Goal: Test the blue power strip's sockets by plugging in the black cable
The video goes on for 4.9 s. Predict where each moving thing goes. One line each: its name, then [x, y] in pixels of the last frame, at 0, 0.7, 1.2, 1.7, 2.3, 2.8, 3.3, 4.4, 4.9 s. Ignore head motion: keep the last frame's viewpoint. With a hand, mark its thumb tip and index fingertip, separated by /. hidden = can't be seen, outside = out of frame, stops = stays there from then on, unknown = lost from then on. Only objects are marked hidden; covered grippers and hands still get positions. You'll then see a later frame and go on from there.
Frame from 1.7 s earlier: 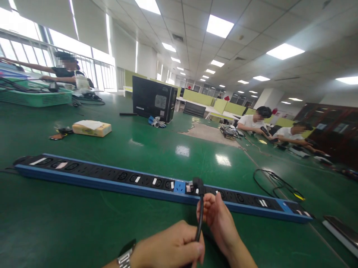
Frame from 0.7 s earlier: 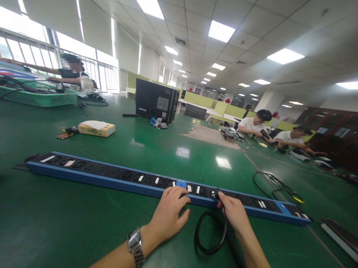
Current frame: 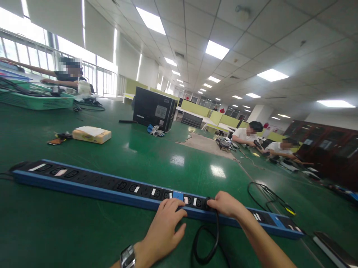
black power cable with plug: [215, 248] [219, 247] [214, 256] [211, 250] outside outside [271, 267] [282, 256] outside
left hand: [183, 224]/[188, 219] [184, 225]/[189, 220] [181, 229]/[192, 208] stops
right hand: [209, 202]/[219, 212] [210, 202]/[219, 208] [207, 205]/[215, 213] [211, 201]/[208, 215] [282, 219]/[282, 224] [257, 210]/[259, 222] [252, 208]/[257, 221] [282, 195]/[277, 201] [283, 218]/[284, 226]

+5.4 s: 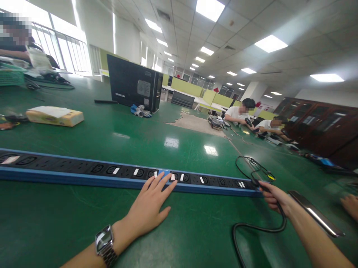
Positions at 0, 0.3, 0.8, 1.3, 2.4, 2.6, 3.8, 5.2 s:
black power cable with plug: [272, 230] [275, 234] [271, 233] [269, 234] [286, 235] [283, 234] [276, 235] [257, 233]
right hand: [259, 182]/[262, 190] [260, 183]/[262, 190] [259, 184]/[261, 191] [258, 185]/[260, 193] [272, 183]/[271, 190] [270, 184]/[267, 192] [265, 185]/[266, 194] [239, 178]/[241, 188]

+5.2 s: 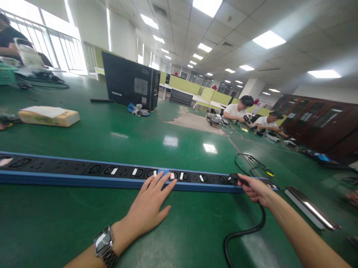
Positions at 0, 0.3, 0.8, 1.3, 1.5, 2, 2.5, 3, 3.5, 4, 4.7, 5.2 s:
black power cable with plug: [256, 229] [256, 229] [255, 231] [251, 235] [253, 230] [235, 219] [219, 222] [220, 220] [212, 216] [217, 217] [216, 217] [213, 219]
right hand: [238, 176]/[240, 185] [239, 175]/[240, 184] [235, 177]/[237, 188] [234, 180]/[234, 191] [234, 178]/[235, 186] [213, 169]/[212, 180] [203, 175]/[200, 185] [202, 174]/[199, 184] [198, 172]/[197, 183] [202, 175]/[202, 188] [199, 173]/[199, 186] [198, 173]/[198, 187]

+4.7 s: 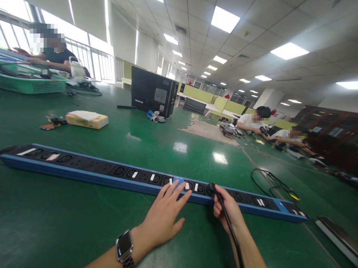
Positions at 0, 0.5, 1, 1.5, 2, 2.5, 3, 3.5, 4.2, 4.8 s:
black power cable with plug: [235, 240] [231, 241] [231, 241] [238, 240] [235, 237] [229, 233] [243, 237] [237, 235] [246, 233] [235, 236]
right hand: [216, 186]/[216, 200] [215, 186]/[214, 202] [216, 185]/[216, 201] [220, 187]/[220, 200] [215, 184]/[216, 200] [215, 182]/[215, 197] [220, 183]/[222, 199] [214, 183]/[217, 198] [218, 182]/[221, 194] [215, 183]/[216, 198]

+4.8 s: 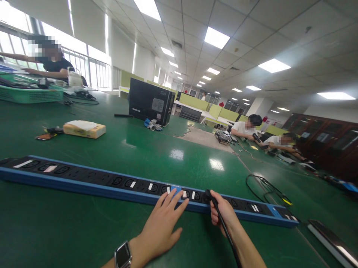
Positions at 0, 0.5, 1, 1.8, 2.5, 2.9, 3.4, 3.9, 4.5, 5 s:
black power cable with plug: [232, 243] [233, 243] [235, 245] [236, 246] [227, 244] [221, 240] [220, 233] [239, 221] [193, 227] [183, 224]
left hand: [176, 229]/[190, 201] [176, 229]/[190, 201] [176, 227]/[190, 200] [176, 228]/[190, 200] [176, 230]/[190, 201] [175, 229]/[190, 200] [174, 227]/[189, 199] [174, 230]/[189, 201] [182, 204]/[181, 212] [181, 186]/[180, 197]
right hand: [211, 190]/[213, 205] [213, 194]/[214, 210] [211, 193]/[214, 210] [213, 193]/[216, 211] [209, 194]/[211, 212] [208, 194]/[208, 210] [209, 193]/[206, 206] [224, 181]/[220, 190] [186, 193]/[182, 213] [173, 243]/[171, 231]

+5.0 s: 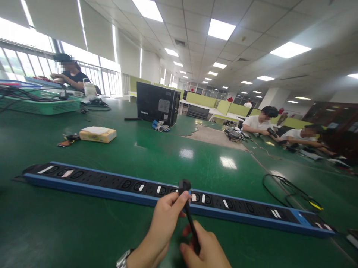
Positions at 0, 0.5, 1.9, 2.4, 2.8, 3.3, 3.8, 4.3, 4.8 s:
black power cable with plug: [194, 231] [187, 235] [118, 229] [118, 224] [119, 228] [113, 238] [113, 245] [118, 231] [106, 238]
left hand: [189, 190]/[188, 201] [165, 174]/[165, 187] [153, 180]/[142, 191] [155, 180]/[143, 190] [157, 182]/[145, 192] [159, 184]/[145, 189] [157, 182]/[145, 189] [156, 168]/[143, 180] [131, 160]/[114, 172]

